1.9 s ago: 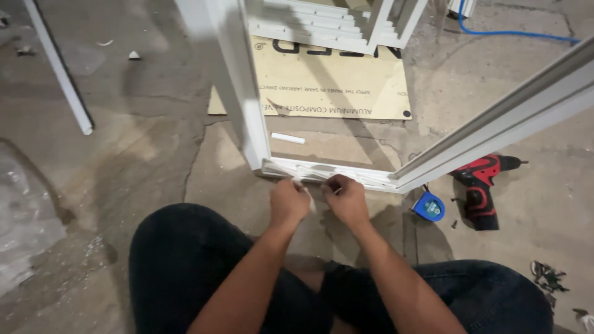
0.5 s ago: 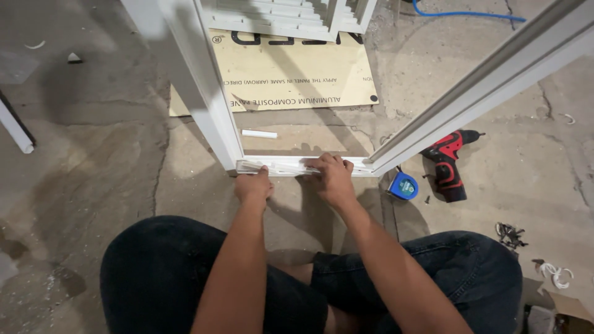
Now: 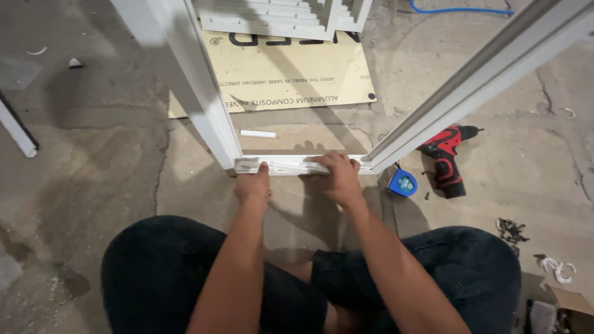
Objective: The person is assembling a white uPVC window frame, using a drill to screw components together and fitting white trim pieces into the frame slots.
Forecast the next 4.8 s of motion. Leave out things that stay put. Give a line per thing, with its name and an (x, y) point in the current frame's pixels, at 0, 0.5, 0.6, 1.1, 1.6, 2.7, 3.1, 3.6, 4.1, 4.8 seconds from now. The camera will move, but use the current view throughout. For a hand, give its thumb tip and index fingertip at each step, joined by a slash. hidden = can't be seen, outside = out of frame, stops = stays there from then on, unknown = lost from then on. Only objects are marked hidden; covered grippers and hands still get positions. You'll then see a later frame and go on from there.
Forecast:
white window friction hinge: (293, 168) (311, 163) (312, 164) (311, 159) (310, 160) (309, 161) (309, 161) (311, 162) (308, 162) (311, 157)
left hand: (265, 163)/(260, 170) (323, 169)/(319, 155) (331, 170)/(328, 158) (331, 166)/(327, 161) (332, 167)/(327, 158) (347, 169)/(346, 158) (346, 170)/(345, 157) (347, 169)/(347, 157) (318, 179)/(318, 159) (294, 155)/(301, 152)
right hand: (313, 183)/(311, 161) (357, 182)/(360, 176) (354, 180)/(362, 168) (350, 171)/(355, 157) (357, 166)/(360, 154) (376, 168)/(389, 160) (377, 168)/(388, 159) (377, 170)/(388, 160) (374, 179)/(386, 170) (329, 180)/(334, 165)

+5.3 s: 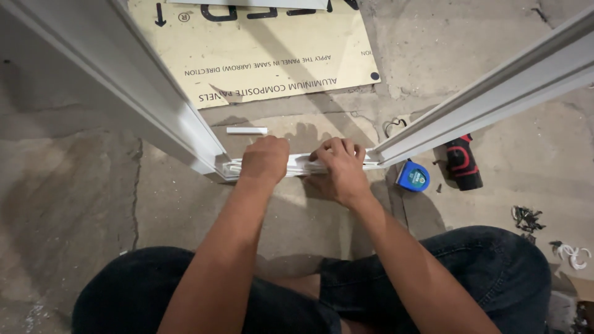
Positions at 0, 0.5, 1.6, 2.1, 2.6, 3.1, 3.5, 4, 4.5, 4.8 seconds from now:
white window friction hinge: (299, 167) (299, 166) (301, 170) (305, 180) (299, 171) (295, 174) stops
left hand: (278, 155)/(280, 154) (261, 156)/(263, 154) (261, 158)/(263, 155) (247, 210)/(249, 202) (249, 215)/(244, 175) (258, 214)/(242, 174) (255, 216)/(243, 175) (245, 208)/(244, 177) (247, 201)/(246, 177) (247, 200)/(246, 177)
right hand: (308, 182)/(312, 157) (312, 184)/(313, 164) (345, 183)/(349, 161) (293, 254)/(297, 221) (268, 226)/(278, 214) (263, 217)/(270, 190) (263, 214)/(271, 186) (330, 176)/(333, 162) (303, 244)/(308, 232) (287, 241)/(296, 231)

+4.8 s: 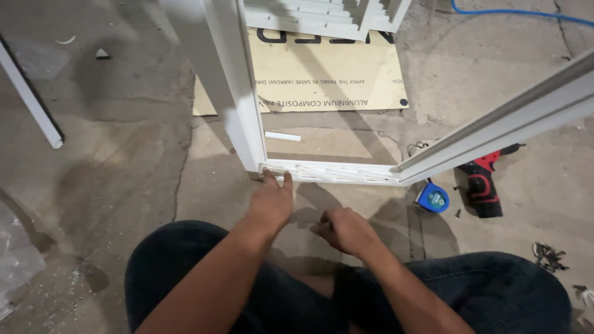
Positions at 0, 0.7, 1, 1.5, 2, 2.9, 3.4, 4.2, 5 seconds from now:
small dark screw: (458, 188) (458, 188) (458, 188) (458, 188) (458, 188) (458, 188) hidden hidden (362, 212)
left hand: (284, 190)/(285, 171) (285, 197)/(288, 171) (282, 200)/(291, 170) (299, 219)/(295, 220) (297, 247)/(294, 237) (298, 237)/(296, 232) (289, 245)/(287, 232) (304, 243)/(295, 225) (364, 216)/(365, 224)
right hand: (316, 230)/(325, 224) (317, 227)/(321, 222) (321, 226)/(326, 222) (312, 204)/(314, 196) (284, 181)/(286, 167) (283, 183)/(287, 167) (374, 236)/(371, 213) (460, 187)/(457, 185) (375, 230)/(374, 223)

